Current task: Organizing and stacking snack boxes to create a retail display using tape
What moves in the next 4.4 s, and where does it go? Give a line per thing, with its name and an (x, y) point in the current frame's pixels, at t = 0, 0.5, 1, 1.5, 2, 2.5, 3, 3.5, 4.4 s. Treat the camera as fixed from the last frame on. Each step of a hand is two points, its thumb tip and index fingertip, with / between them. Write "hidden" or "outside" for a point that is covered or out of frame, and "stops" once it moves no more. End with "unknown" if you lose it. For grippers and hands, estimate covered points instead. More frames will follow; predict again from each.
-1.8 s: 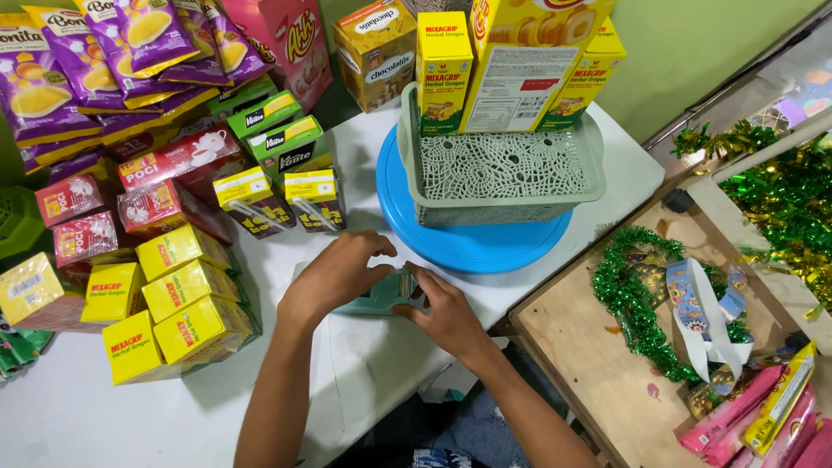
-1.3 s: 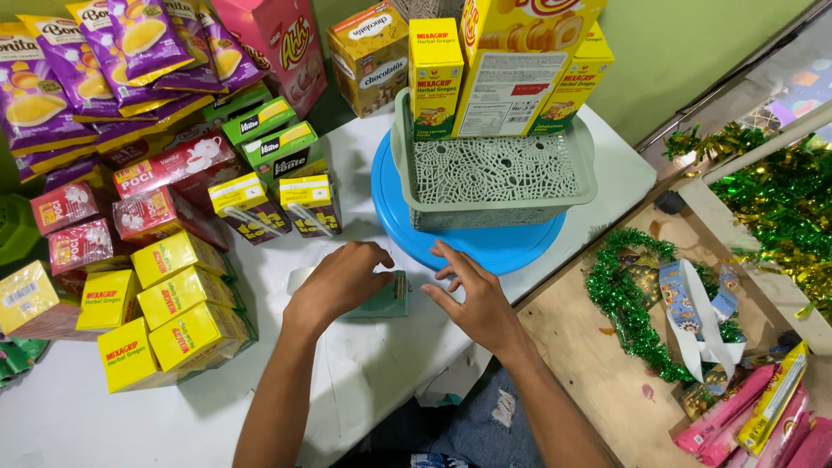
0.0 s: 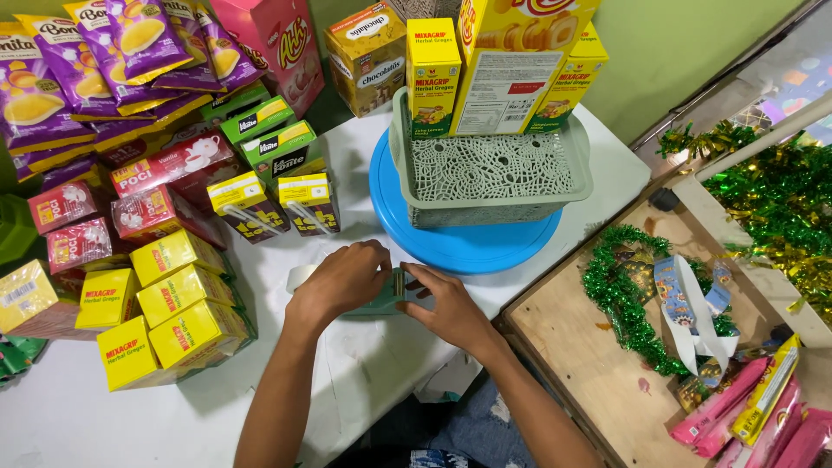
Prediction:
left hand: (379, 270)/(380, 280) (377, 271)/(380, 279) (379, 268)/(383, 273) (380, 269)/(383, 272) (380, 271)/(386, 271) (338, 294)/(353, 270) (336, 291)/(353, 275) (341, 293)/(357, 274) (343, 296)/(356, 271)
right hand: (403, 303)/(398, 262) (407, 289)/(402, 257) (406, 271)/(401, 266) (396, 275)/(398, 275) (398, 276)/(400, 283) (403, 282)/(404, 288) (405, 283)/(406, 293) (407, 282)/(409, 292) (412, 278)/(410, 285)

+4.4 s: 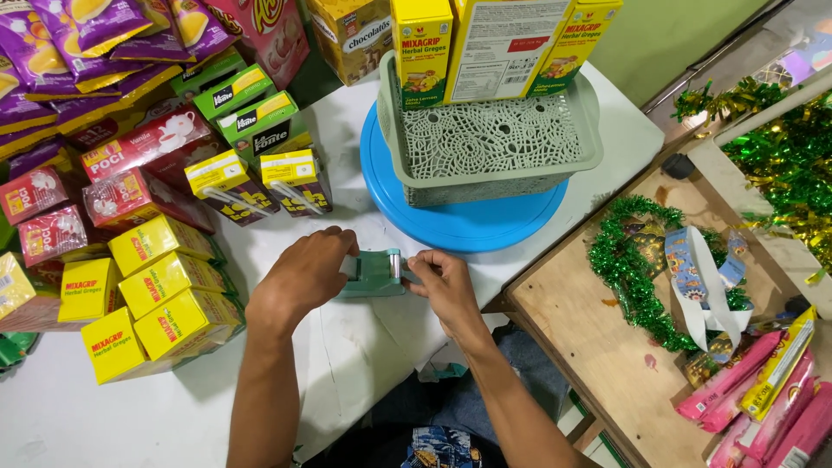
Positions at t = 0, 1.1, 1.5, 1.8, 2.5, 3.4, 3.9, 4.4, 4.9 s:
left hand: (336, 279)/(350, 253) (398, 291)/(393, 247) stops

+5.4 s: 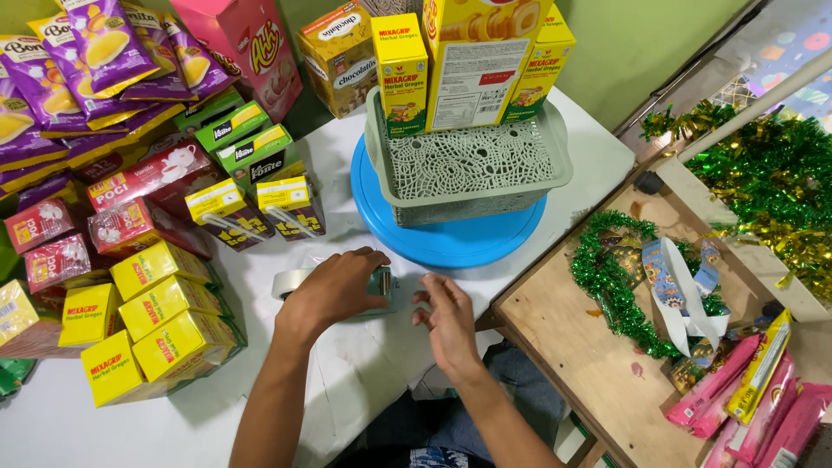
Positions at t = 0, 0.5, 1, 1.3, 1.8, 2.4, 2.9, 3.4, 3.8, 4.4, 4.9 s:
green lattice plastic basket: (469, 160) (469, 160) (467, 163) (466, 166) (467, 165) (472, 154) (473, 143) stops
tall yellow Ahh snack box: (480, 49) (480, 49) (484, 32) (486, 25) (468, 18) (454, 12) outside (457, 0) outside stops
small yellow Mixagrip box: (402, 75) (402, 75) (398, 79) (400, 82) (400, 111) (424, 142) (434, 139) (439, 143) (440, 140) stops
small yellow Mixagrip box: (539, 65) (539, 65) (537, 67) (535, 73) (516, 55) hidden hidden hidden hidden hidden hidden
strip of clear tape: (419, 285) (463, 222) (571, 217) (570, 217) (563, 215) (557, 214) (555, 204) (558, 197) (558, 195) (558, 197) (621, 138)
left hand: (388, 306)/(384, 267) (388, 215)/(401, 207) (353, 227)/(376, 189) (354, 235)/(379, 203) (353, 244)/(382, 216) (386, 252)/(399, 236) (443, 167)/(378, 55) (441, 165)/(434, 118) (439, 156)/(422, 103) (445, 157)/(419, 105) (445, 156)/(419, 107)
right hand: (430, 277)/(419, 280) (481, 232)/(468, 228) (567, 214)/(587, 206) (553, 216)/(589, 205) (552, 213)/(582, 200) (543, 218)/(573, 203) (544, 209)/(576, 193) (548, 206)/(575, 185) (550, 205)/(576, 185) (547, 202)/(574, 184) (628, 136)/(628, 123)

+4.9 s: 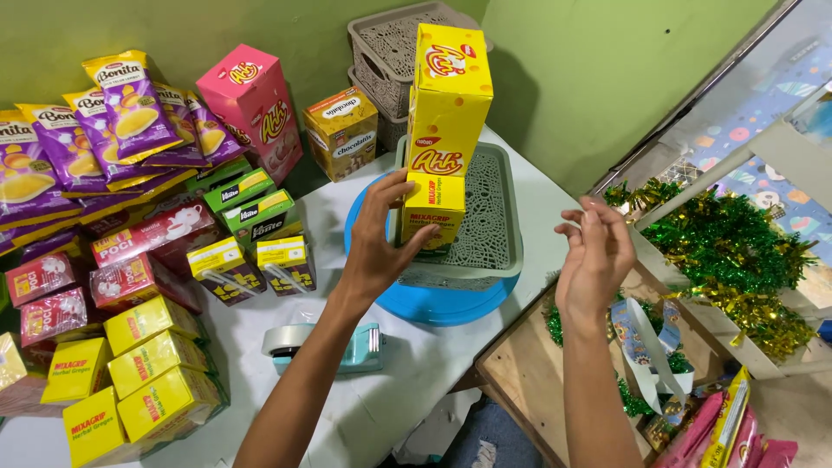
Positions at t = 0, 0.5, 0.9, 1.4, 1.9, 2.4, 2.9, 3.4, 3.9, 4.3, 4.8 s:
strip of clear tape: (581, 214) (461, 177) (444, 175) (438, 179) stops
right hand: (587, 213)/(586, 203) (463, 175)/(463, 174) (449, 170)/(451, 165) (444, 177)/(444, 177) (443, 175)/(445, 172) (447, 171)/(449, 168) (444, 174)/(445, 174) stops

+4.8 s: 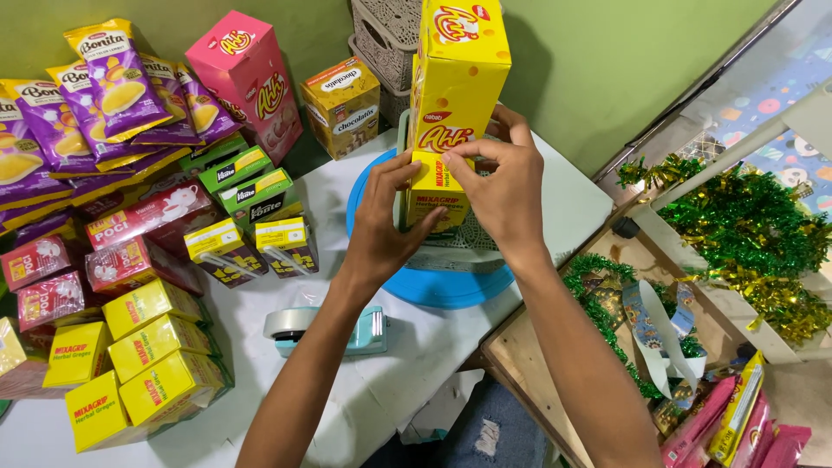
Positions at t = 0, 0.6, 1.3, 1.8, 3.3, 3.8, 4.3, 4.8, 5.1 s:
left hand: (441, 210)/(417, 166) (439, 211)/(435, 162) (441, 212)/(435, 161) (438, 211)/(437, 161) (444, 212)/(444, 159) (440, 213)/(441, 159) (438, 209)/(434, 153) (436, 208)/(404, 123) (436, 207)/(416, 134)
right hand: (447, 153)/(448, 150) (449, 153)/(451, 145) (455, 152)/(455, 145) (463, 150)/(462, 145) (481, 104)/(498, 50) (477, 111)/(494, 55) (440, 142)/(490, 45) (436, 145)/(484, 56) (431, 142)/(485, 60)

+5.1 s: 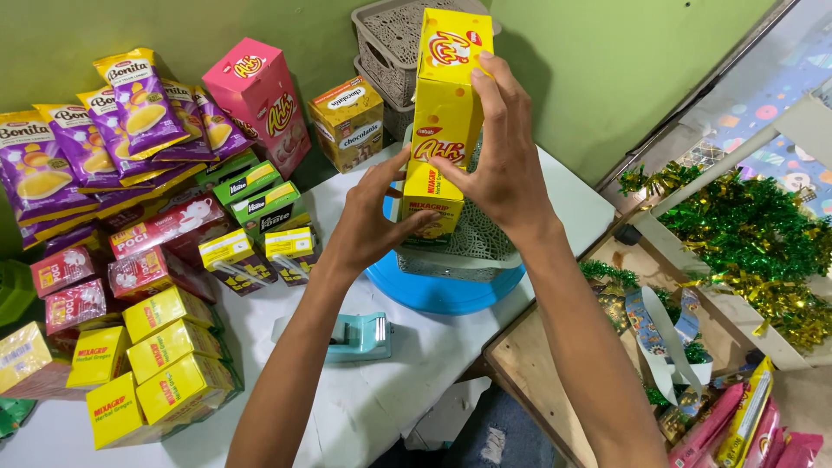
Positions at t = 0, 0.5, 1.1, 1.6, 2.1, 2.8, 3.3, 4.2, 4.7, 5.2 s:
left hand: (433, 215)/(412, 146) (432, 214)/(408, 146) (430, 212)/(408, 144) (429, 213)/(407, 142) (427, 214)/(405, 145) (428, 214)/(405, 149) (426, 211)/(403, 146) (379, 219)/(381, 198) (441, 205)/(432, 164) (441, 206)/(433, 165)
right hand: (427, 153)/(471, 77) (423, 153)/(466, 76) (431, 160)/(463, 76) (427, 155)/(461, 76) (428, 152)/(468, 75) (422, 152)/(464, 78) (429, 151)/(461, 75) (538, 211)/(548, 192) (458, 111)/(470, 55) (461, 108)/(469, 69)

